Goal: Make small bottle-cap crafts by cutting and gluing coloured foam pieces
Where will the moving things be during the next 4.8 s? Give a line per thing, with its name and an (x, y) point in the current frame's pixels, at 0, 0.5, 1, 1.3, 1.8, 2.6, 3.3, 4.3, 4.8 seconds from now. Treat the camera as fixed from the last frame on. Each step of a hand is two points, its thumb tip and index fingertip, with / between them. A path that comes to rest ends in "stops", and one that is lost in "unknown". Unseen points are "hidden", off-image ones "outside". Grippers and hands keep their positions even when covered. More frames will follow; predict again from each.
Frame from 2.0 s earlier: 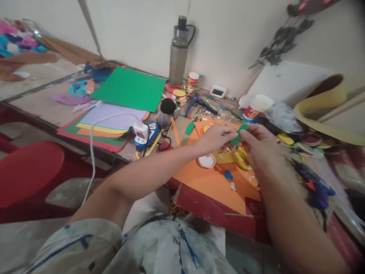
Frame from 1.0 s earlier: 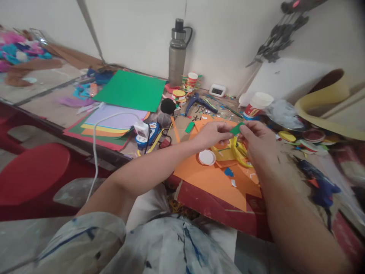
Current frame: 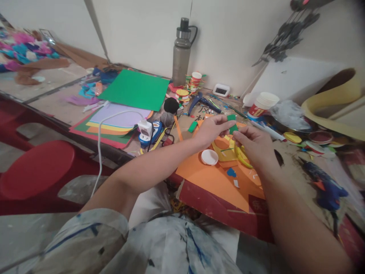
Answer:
left hand: (243, 120)/(227, 129) (244, 120)/(227, 129) (244, 120)/(227, 129) (240, 118)/(227, 127) (236, 124)/(228, 129) (244, 126)/(232, 128) (236, 120)/(237, 117) (251, 126)/(235, 127) (244, 123)/(230, 125)
right hand: (230, 132)/(234, 138) (233, 127)/(235, 137) (233, 128)/(234, 136) (236, 125)/(236, 135) (237, 124)/(238, 134) (236, 129)/(235, 135) (238, 123)/(241, 134) (239, 125)/(239, 135) (242, 124)/(239, 133)

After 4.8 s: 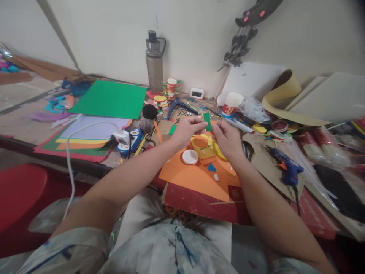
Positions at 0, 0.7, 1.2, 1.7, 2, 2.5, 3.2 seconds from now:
small green foam pieces: (208, 121) (196, 110) (195, 108) stops
scissors with yellow and red handles: (217, 148) (216, 139) (225, 120) (218, 128) (214, 131) (213, 134) (212, 135)
left hand: (214, 123)/(204, 126) (200, 112)/(192, 112) (198, 109)/(191, 109) stops
right hand: (213, 124)/(213, 132) (222, 145)/(220, 135) (217, 133)/(217, 115) (207, 130)/(211, 124) (201, 134)/(208, 134) (201, 134)/(208, 135) (198, 137)/(206, 139)

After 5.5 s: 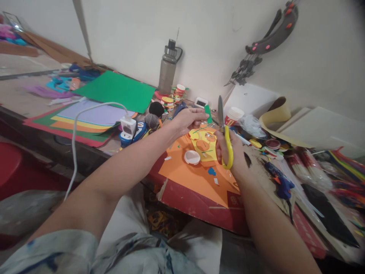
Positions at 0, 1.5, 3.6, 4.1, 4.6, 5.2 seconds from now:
small green foam pieces: (208, 114) (210, 109) (209, 111) (206, 117) (205, 117) (213, 136)
scissors with yellow and red handles: hidden (239, 127) (234, 129) (229, 135) (229, 136) (236, 127)
left hand: (212, 117)/(205, 116) (215, 108)/(203, 115) (215, 113)/(204, 113) (206, 122)/(204, 117) (205, 122)/(207, 117) (215, 139)/(211, 137)

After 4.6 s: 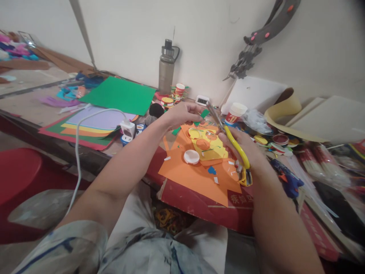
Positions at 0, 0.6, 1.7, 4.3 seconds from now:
small green foam pieces: (203, 116) (211, 135) (216, 129) (212, 121)
scissors with yellow and red handles: (228, 135) (235, 125) (241, 123) hidden
left hand: (203, 121)/(205, 115) (214, 138)/(210, 136) (221, 131)/(213, 131) (222, 118)/(210, 122)
right hand: (214, 134)/(220, 139) (214, 129)/(223, 121) (222, 123)/(227, 117) unknown

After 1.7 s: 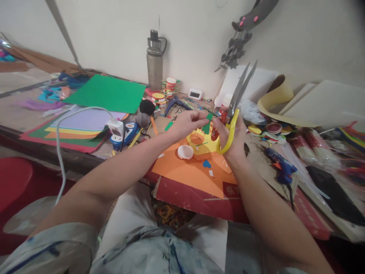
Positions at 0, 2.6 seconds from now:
small green foam pieces: (208, 123) (202, 114)
left hand: (213, 124)/(205, 125) (213, 110)/(200, 115)

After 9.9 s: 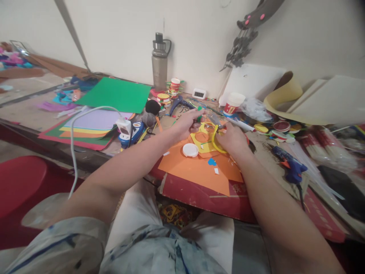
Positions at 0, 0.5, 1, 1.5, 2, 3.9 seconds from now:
small green foam pieces: (200, 113) (206, 118) (214, 122) (221, 120) (217, 122) (197, 99)
scissors with yellow and red handles: (217, 132) (223, 113) (236, 113) (243, 110) (240, 110) (215, 124)
left hand: (209, 110)/(203, 115) (211, 99)/(212, 118) (211, 103)/(206, 117) (209, 115)/(205, 119) (207, 119)/(205, 116) (199, 94)/(189, 102)
right hand: (217, 134)/(220, 128) (207, 121)/(220, 112) (219, 118)/(228, 112) (224, 115)/(233, 109) (222, 115)/(230, 108) (204, 123)/(208, 128)

